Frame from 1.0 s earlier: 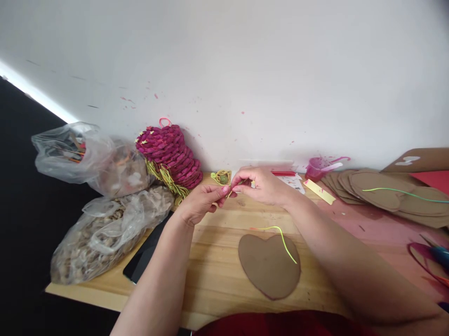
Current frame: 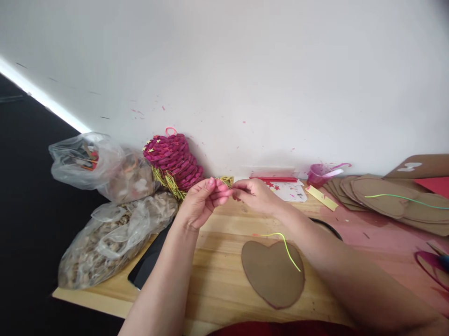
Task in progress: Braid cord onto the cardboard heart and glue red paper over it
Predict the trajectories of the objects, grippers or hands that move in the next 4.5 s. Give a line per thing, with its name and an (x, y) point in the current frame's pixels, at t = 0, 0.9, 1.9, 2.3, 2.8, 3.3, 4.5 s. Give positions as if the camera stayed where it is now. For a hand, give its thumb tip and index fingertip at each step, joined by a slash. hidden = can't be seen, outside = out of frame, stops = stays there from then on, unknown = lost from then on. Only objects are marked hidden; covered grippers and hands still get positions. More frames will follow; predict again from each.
black scissors: (324, 227) (324, 227) (324, 227) (324, 227) (324, 227) (324, 227) (315, 234)
length of yellow and dark cord: (229, 190) (220, 198) (229, 204) (226, 198) (221, 194) (216, 186) (232, 207)
small bundle of yellow and dark cord: (226, 181) (226, 181) (241, 200) (241, 198) (241, 196) (233, 191) (228, 183)
left hand: (218, 180)/(220, 185) (214, 177)/(214, 179) (233, 196)/(234, 200) (225, 187)/(226, 191) (219, 183)/(223, 185) (213, 177)/(215, 179) (236, 197)/(235, 199)
right hand: (230, 191)/(230, 199) (228, 206)/(230, 215) (233, 188)/(234, 195) (235, 188)/(236, 196) (238, 186)/(236, 189) (226, 173)/(223, 178) (317, 239)/(324, 240)

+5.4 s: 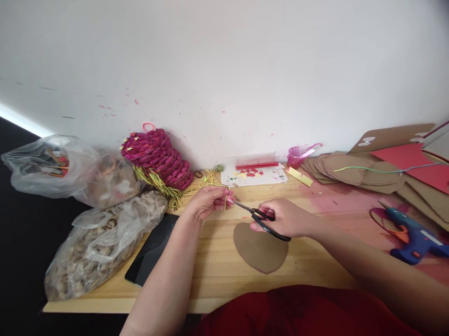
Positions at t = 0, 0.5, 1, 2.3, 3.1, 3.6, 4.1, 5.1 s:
black scissors: (260, 217) (259, 212) (254, 209) (265, 212) (322, 205) (330, 208) stops
length of yellow and dark cord: (226, 201) (228, 201) (230, 201) (230, 198) (220, 205) (216, 209) (226, 220) (236, 196)
small bundle of yellow and dark cord: (213, 174) (213, 174) (213, 174) (213, 174) (213, 174) (213, 174) (207, 163) (216, 173)
left hand: (232, 191)/(232, 195) (233, 191)/(233, 195) (236, 192)/(236, 196) (233, 190)/(231, 191) (223, 186)/(220, 189) (232, 191)/(227, 197) (241, 211)/(242, 216) (238, 199)/(243, 180)
right hand: (253, 230)/(268, 224) (252, 224)/(270, 219) (247, 221)/(268, 217) (255, 219)/(275, 221) (319, 198)/(330, 204) (220, 184)/(223, 192) (196, 158)/(198, 163) (238, 195)/(236, 201)

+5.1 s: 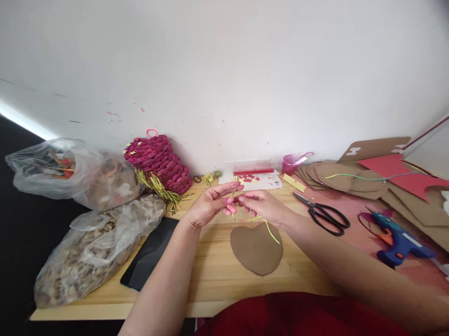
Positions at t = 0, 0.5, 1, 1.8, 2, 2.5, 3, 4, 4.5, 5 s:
length of yellow and dark cord: (234, 199) (255, 198) (262, 197) (259, 203) (262, 201) (254, 197) (259, 202) (247, 205) (249, 207) (249, 209)
left hand: (235, 201)/(240, 184) (250, 209)/(252, 206) (258, 205)/(263, 207) (261, 204)/(260, 211) (262, 209)/(258, 211) (253, 199)/(250, 201) (255, 213)/(255, 212) (252, 200)/(248, 201) (253, 199)/(248, 200) (249, 197)/(246, 198)
right hand: (235, 198)/(233, 204) (257, 192)/(260, 201) (256, 201)/(258, 207) (258, 198)/(260, 206) (257, 198)/(260, 205) (266, 185)/(257, 200) (260, 195)/(261, 199) (273, 182)/(272, 184) (251, 210)/(248, 210) (252, 209)/(249, 211)

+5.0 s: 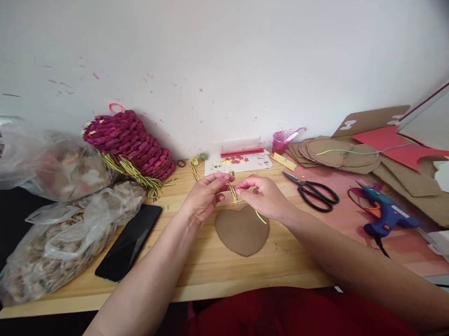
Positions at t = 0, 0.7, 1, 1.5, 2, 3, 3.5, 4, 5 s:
length of yellow and dark cord: (233, 189) (227, 183) (227, 187) (223, 189) (235, 184) (229, 194) (230, 201) (224, 186) (227, 189)
left hand: (232, 176)/(229, 178) (231, 175)/(226, 178) (231, 174)/(227, 178) (224, 173)/(223, 174) (237, 181)/(235, 182) (237, 182)/(236, 185) (240, 190)/(239, 191) (224, 171)/(221, 173) (229, 174)/(224, 177)
right hand: (237, 190)/(234, 192) (241, 191)/(239, 192) (238, 189)/(240, 192) (242, 221)/(246, 221) (232, 187)/(229, 193) (242, 182)/(238, 182) (241, 180)/(239, 178) (233, 193)/(229, 197) (230, 200)/(232, 207)

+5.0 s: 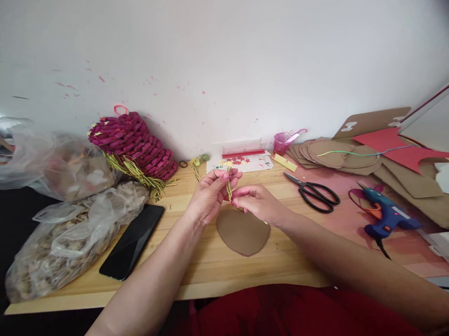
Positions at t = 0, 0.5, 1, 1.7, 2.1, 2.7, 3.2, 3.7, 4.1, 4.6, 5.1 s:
length of yellow and dark cord: (229, 189) (228, 197) (228, 196) (234, 186) (231, 199) (241, 195) (236, 189) (243, 190) (245, 192) (244, 189) (247, 184)
left hand: (231, 175)/(226, 177) (234, 177)/(226, 179) (232, 177)/(225, 180) (236, 179)/(231, 183) (246, 187)/(244, 190) (237, 193)/(240, 196) (238, 191)/(240, 182) (240, 194)/(246, 179) (245, 193)/(246, 177) (238, 187)/(241, 178) (245, 187)/(242, 190)
right hand: (232, 200)/(233, 207) (230, 202)/(231, 209) (228, 202)/(226, 206) (240, 185)/(232, 183) (241, 183)/(235, 179) (241, 184)/(233, 177) (241, 183)/(233, 178) (237, 182)/(236, 185) (239, 181)/(238, 185) (242, 176)/(241, 180) (249, 166)/(249, 175)

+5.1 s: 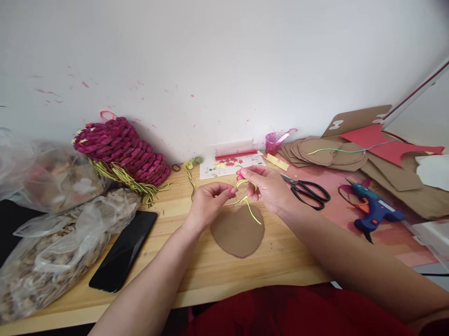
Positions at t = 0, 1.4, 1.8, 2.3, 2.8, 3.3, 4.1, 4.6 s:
length of yellow and dark cord: (239, 186) (241, 192) (241, 192) (240, 194) (244, 191) (245, 192) (244, 204) (242, 200)
left hand: (237, 188)/(235, 192) (245, 195)/(245, 210) (246, 198)/(245, 209) (248, 204)/(247, 209) (249, 205)/(246, 212) (250, 205)/(244, 214) (241, 196)/(248, 196) (249, 204)/(251, 208)
right hand: (239, 168)/(241, 176) (236, 173)/(238, 179) (235, 175)/(237, 182) (235, 177)/(235, 182) (246, 163)/(247, 169) (246, 164)/(251, 172) (238, 172)/(244, 178) (239, 171)/(245, 177)

